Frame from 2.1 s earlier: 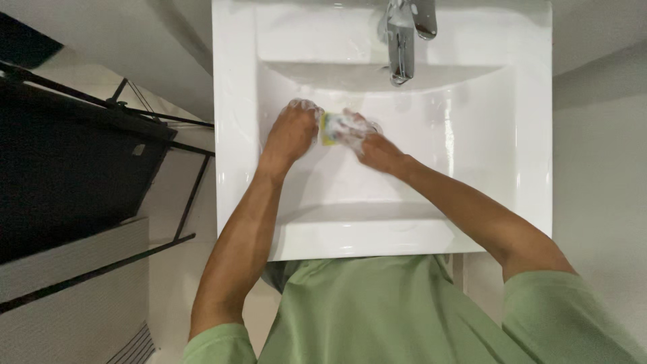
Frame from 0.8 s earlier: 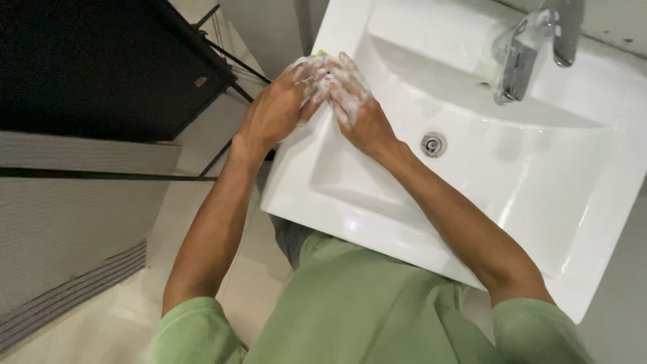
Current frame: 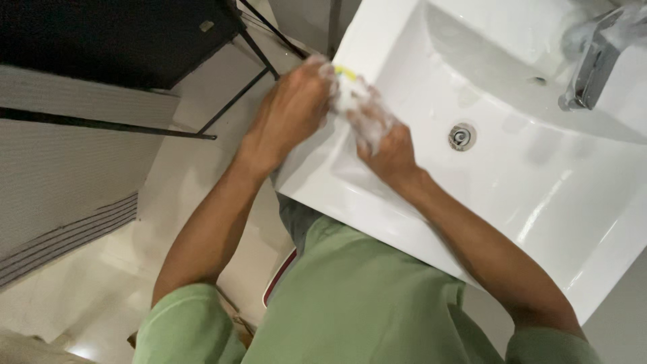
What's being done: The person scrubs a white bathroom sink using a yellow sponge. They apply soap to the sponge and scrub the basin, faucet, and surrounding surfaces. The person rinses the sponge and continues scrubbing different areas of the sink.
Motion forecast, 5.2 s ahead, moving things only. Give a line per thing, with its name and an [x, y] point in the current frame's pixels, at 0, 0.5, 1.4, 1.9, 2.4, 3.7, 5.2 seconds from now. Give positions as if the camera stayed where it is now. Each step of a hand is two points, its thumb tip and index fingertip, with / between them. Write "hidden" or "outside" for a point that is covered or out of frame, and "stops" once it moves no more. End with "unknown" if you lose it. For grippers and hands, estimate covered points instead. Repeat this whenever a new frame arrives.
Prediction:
yellow and green sponge: [347, 87] [343, 78] [330, 98] [328, 101] [328, 132] [346, 163] [412, 190]
left hand: [319, 93]/[326, 90] [326, 85]/[333, 79] [308, 116]/[320, 108] [309, 120]/[321, 111] [305, 141]/[321, 134] [325, 180]/[333, 172] [386, 187]/[392, 183]
right hand: [361, 124]/[349, 111] [357, 112]/[346, 100] [356, 126]/[343, 116] [354, 132]/[340, 117] [340, 157]/[337, 147] [374, 185]/[355, 178] [417, 201]/[406, 194]

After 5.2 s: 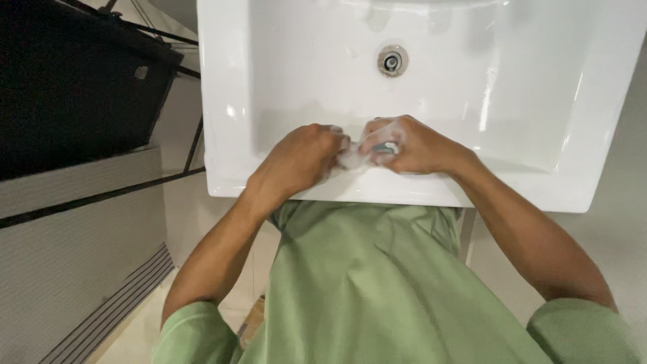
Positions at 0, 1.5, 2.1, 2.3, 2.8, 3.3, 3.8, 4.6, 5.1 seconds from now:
yellow and green sponge: [362, 153] [367, 158] [376, 157] [381, 158] [371, 156] [418, 163] [413, 156] [427, 84] [423, 5]
left hand: [333, 161]/[338, 153] [343, 166]/[354, 161] [359, 170]/[362, 164] [361, 168]/[365, 163] [351, 170]/[355, 157] [384, 186]/[387, 175] [405, 169]/[400, 130] [422, 74]/[401, 60] outside/[426, 8]
right hand: [372, 163]/[359, 159] [388, 173]/[378, 169] [396, 173]/[389, 167] [399, 174]/[393, 169] [390, 172]/[382, 166] [419, 180]/[409, 160] [425, 162]/[422, 137] [446, 73]/[439, 54] outside

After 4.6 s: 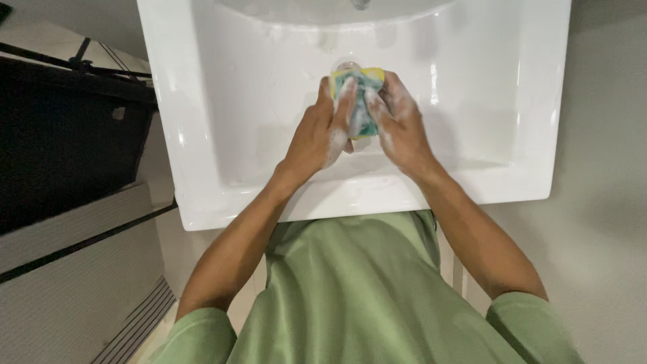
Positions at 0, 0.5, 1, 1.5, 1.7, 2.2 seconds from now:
yellow and green sponge: [359, 101] [346, 32] [352, 47] [361, 49] [354, 46] [348, 31]
left hand: [349, 94]/[335, 83] [341, 17]/[350, 34] [346, 32]/[353, 27] [335, 15]/[370, 26] [328, 17]/[345, 22] [336, 20]/[333, 32]
right hand: [369, 89]/[363, 73] [373, 5]/outside outside outside outside [356, 24]/[346, 34]

